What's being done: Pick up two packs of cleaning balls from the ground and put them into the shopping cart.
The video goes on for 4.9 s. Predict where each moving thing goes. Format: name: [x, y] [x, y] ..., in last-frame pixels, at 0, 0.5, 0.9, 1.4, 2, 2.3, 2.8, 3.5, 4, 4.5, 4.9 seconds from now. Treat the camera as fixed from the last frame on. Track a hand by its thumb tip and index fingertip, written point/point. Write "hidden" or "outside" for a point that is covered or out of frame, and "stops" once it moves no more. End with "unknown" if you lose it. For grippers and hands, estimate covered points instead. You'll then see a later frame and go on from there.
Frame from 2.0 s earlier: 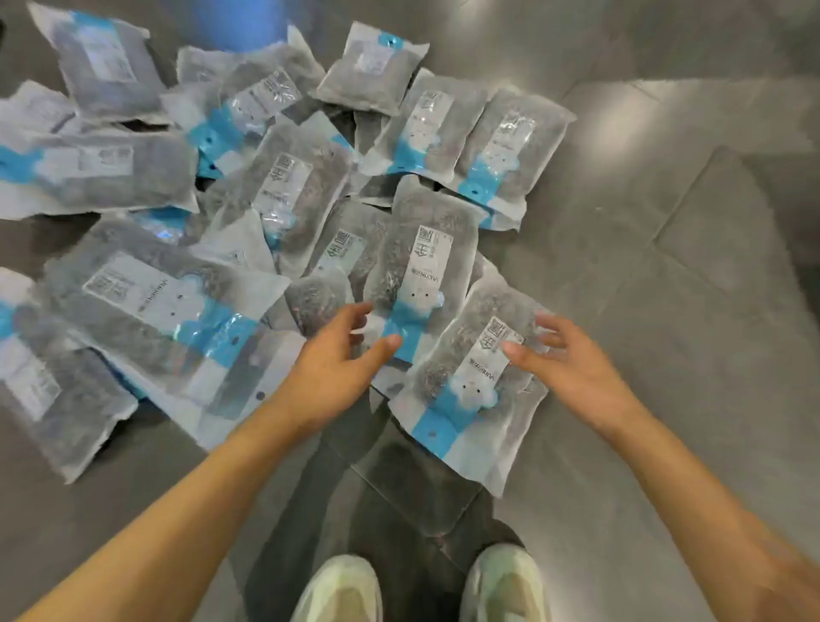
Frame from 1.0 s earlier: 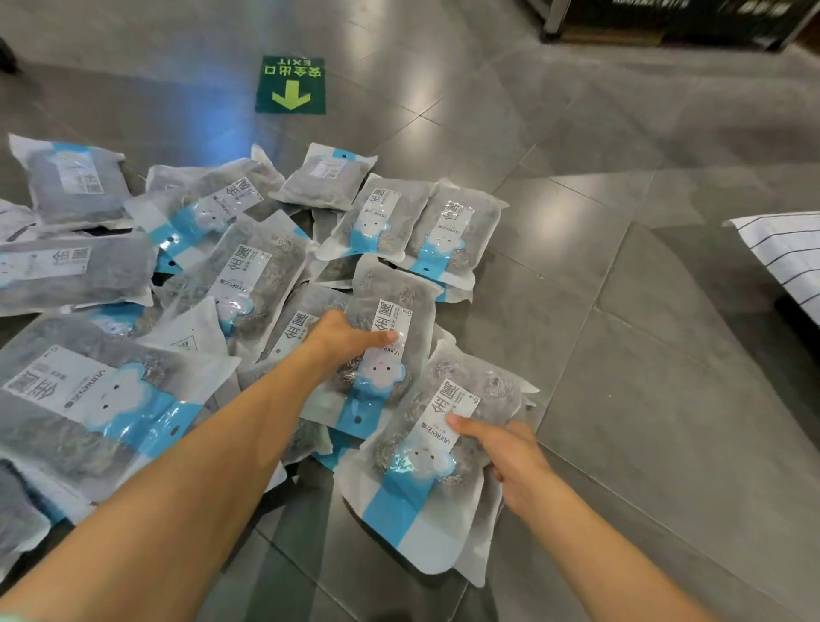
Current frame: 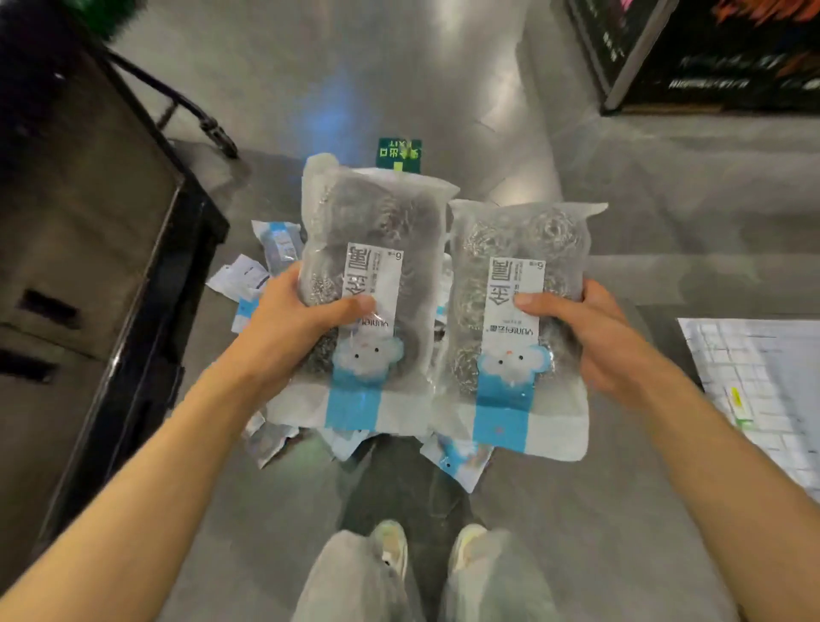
blue-and-white pack of steel cleaning balls: [369, 298] hidden hidden hidden hidden hidden hidden hidden outside outside hidden
blue-and-white pack of steel cleaning balls: [515, 323] hidden hidden hidden hidden hidden hidden outside hidden hidden hidden

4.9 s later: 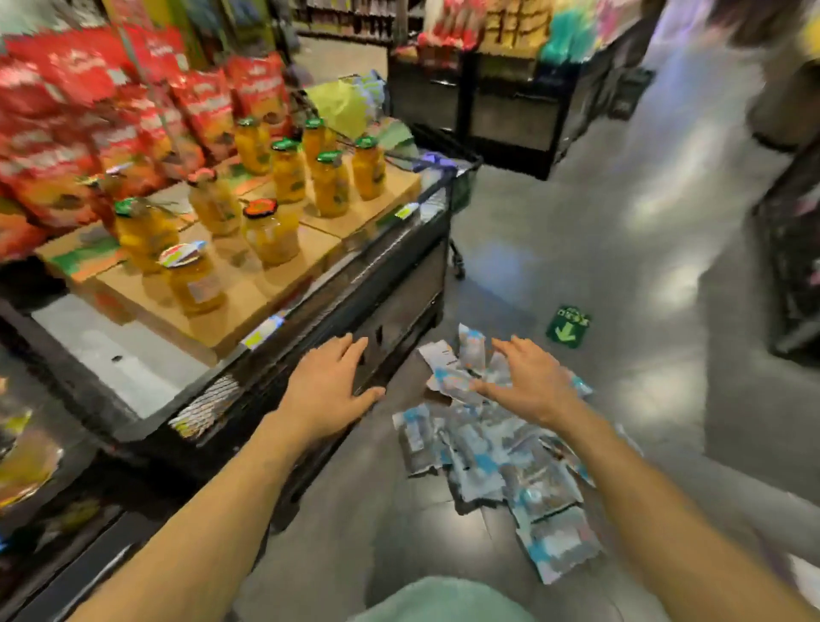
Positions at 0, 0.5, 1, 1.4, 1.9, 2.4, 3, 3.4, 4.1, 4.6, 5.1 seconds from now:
blue-and-white pack of steel cleaning balls: hidden [478, 447] [478, 447] [478, 447] [478, 447] [473, 440] [499, 447] [504, 444] [527, 308] [426, 256] [74, 548]
white-backed pack of steel cleaning balls: hidden [471, 480] [471, 480] [471, 480] [471, 480] [471, 480] [474, 463] [472, 439] [459, 313] [338, 321] outside
left hand: [389, 385]/[365, 331] [526, 367]/[518, 323] [499, 384]/[501, 354] [473, 426]/[474, 401] [466, 429]/[465, 406] [446, 437]/[440, 413] [473, 457]/[470, 457] [474, 435]/[473, 424] [465, 296]/[455, 287] [344, 292]/[317, 286] outside
right hand: [465, 382]/[493, 343] [614, 387]/[655, 370] [549, 405]/[579, 395] [498, 438]/[519, 423] [475, 441]/[495, 425] [468, 440]/[483, 436] [494, 439]/[514, 438] [504, 437]/[513, 437] [524, 298]/[539, 300] [416, 250]/[425, 249] [31, 561]/[46, 513]

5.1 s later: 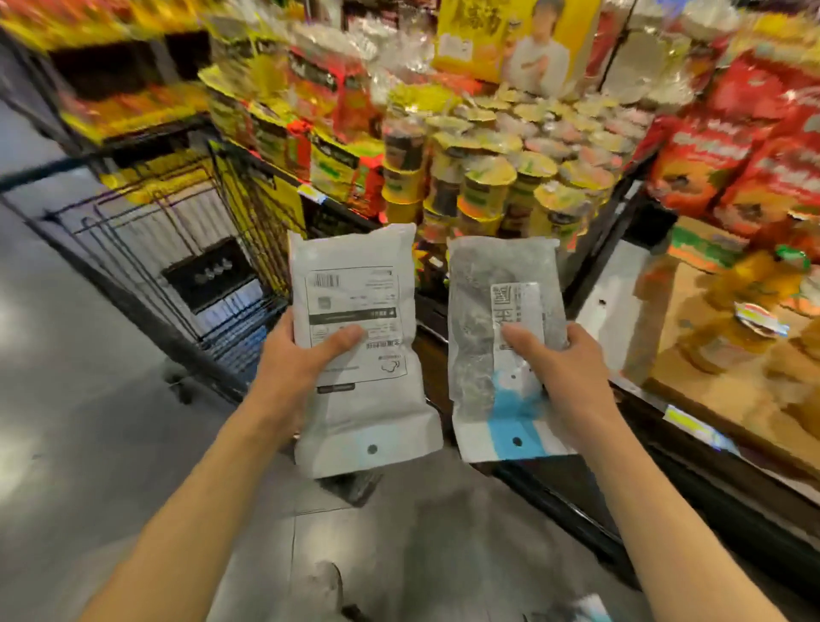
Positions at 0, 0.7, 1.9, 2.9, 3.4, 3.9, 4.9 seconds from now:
blue-and-white pack of steel cleaning balls: [509, 346] [293, 247] [279, 302] [285, 312] [267, 275] hidden hidden
white-backed pack of steel cleaning balls: [361, 349] [209, 319] [247, 346] [261, 359] [264, 361] [264, 361] hidden
left hand: [364, 332]/[345, 305] [182, 278]/[167, 271] [237, 313]/[227, 313] [256, 336]/[226, 333] [244, 304]/[229, 282] [298, 243]/[303, 207] outside
right hand: [502, 328]/[522, 320] [281, 238]/[298, 234] [268, 297]/[285, 293] [283, 314]/[288, 297] [277, 275]/[285, 264] [329, 239]/[362, 212] outside

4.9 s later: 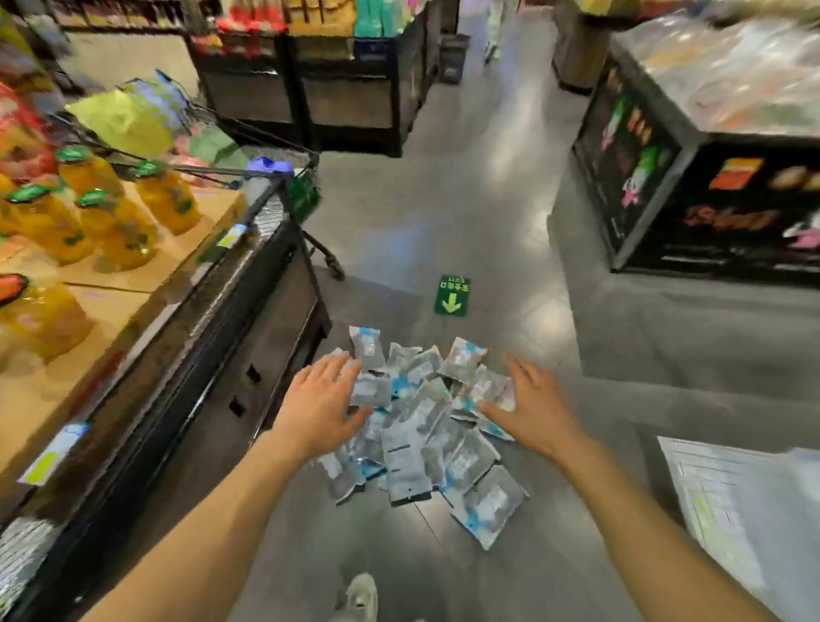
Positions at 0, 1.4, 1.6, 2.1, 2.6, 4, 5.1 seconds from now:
blue-and-white pack of steel cleaning balls: [489, 505] [489, 505] [489, 505] [487, 503] [504, 501] [497, 404] outside
blue-and-white pack of steel cleaning balls: [466, 462] [466, 462] [466, 462] [466, 462] [466, 469] [438, 389] outside
left hand: [374, 406]/[360, 355] [464, 465]/[470, 443] [462, 469]/[469, 446] [460, 463]/[462, 440] [481, 458]/[475, 435] [444, 368]/[445, 361] outside
right hand: [468, 404]/[503, 357] [494, 493]/[518, 483] [491, 496]/[517, 489] [486, 491]/[496, 496] [508, 491]/[514, 489] [499, 395]/[498, 387] outside

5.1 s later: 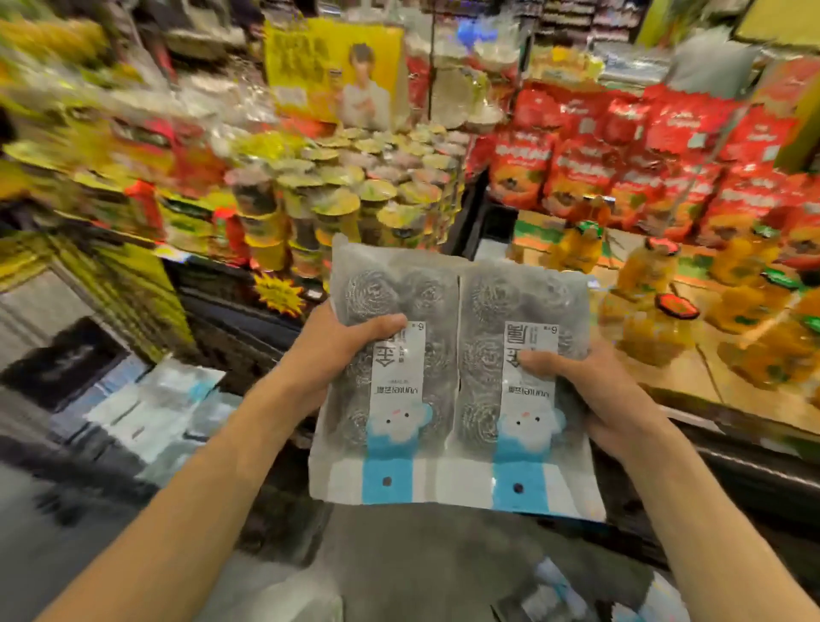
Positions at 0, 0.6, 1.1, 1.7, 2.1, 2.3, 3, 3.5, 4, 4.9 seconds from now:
blue-and-white pack of steel cleaning balls: [528, 385] [132, 317] [122, 297] [130, 342] [142, 376] [151, 387] [152, 383] [108, 364] [108, 364] hidden
blue-and-white pack of steel cleaning balls: [391, 375] outside [24, 364] [63, 387] [87, 432] [88, 445] [89, 441] [48, 410] [48, 410] hidden
left hand: [405, 325]/[396, 299] outside outside [45, 364]/[33, 376] [69, 415]/[64, 425] [78, 420]/[66, 438] [105, 429]/[88, 422] [87, 367]/[51, 349] [177, 316]/[177, 265] outside
right hand: [518, 366]/[518, 340] [115, 304]/[112, 294] [104, 293]/[96, 289] [118, 342]/[112, 339] [130, 379]/[126, 374] [141, 390]/[139, 385] [147, 384]/[139, 367] [122, 334]/[135, 311] [219, 297]/[268, 266] outside

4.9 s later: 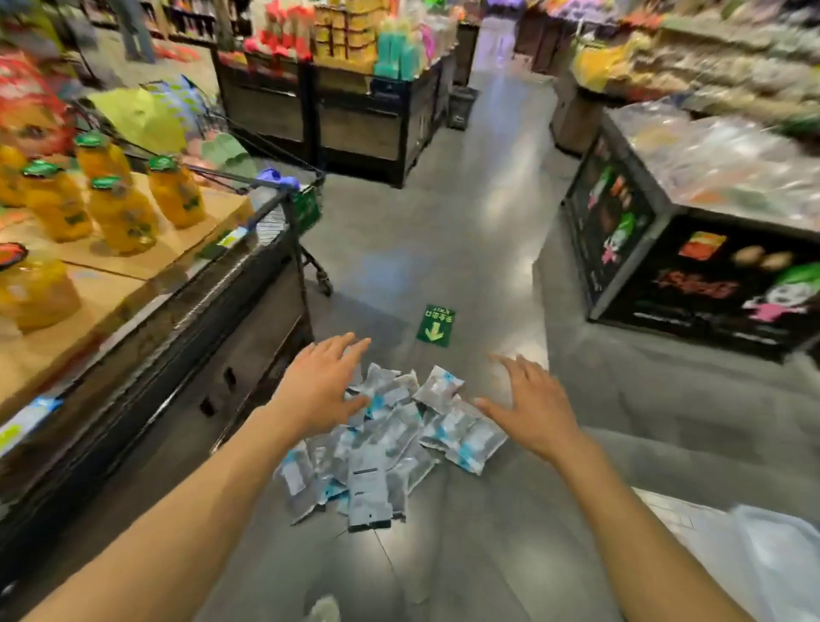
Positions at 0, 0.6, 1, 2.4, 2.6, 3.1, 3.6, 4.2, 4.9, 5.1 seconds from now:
white-backed pack of steel cleaning balls: [368, 485] [368, 485] [368, 485] [378, 485] [371, 484] [323, 483] [320, 491] [352, 463] [270, 336] [131, 409]
blue-and-white pack of steel cleaning balls: [396, 491] [396, 491] [396, 491] [396, 491] [396, 491] [378, 497] [375, 516] [400, 475] [357, 293] [268, 287]
left hand: [372, 396]/[368, 332] [383, 362]/[386, 324] [371, 436]/[371, 406] [379, 475]/[374, 470] [372, 472]/[370, 464] [325, 466]/[320, 455] [320, 476]/[319, 471] [349, 450]/[350, 444] [254, 314]/[250, 303] [83, 380]/[76, 360]
right hand: [469, 396]/[502, 354] [462, 361]/[491, 342] [409, 445]/[429, 428] [401, 491]/[416, 474] [402, 491]/[418, 474] [376, 497]/[381, 466] [372, 520]/[380, 494] [395, 480]/[397, 466] [348, 306]/[346, 295] [267, 291]/[250, 280]

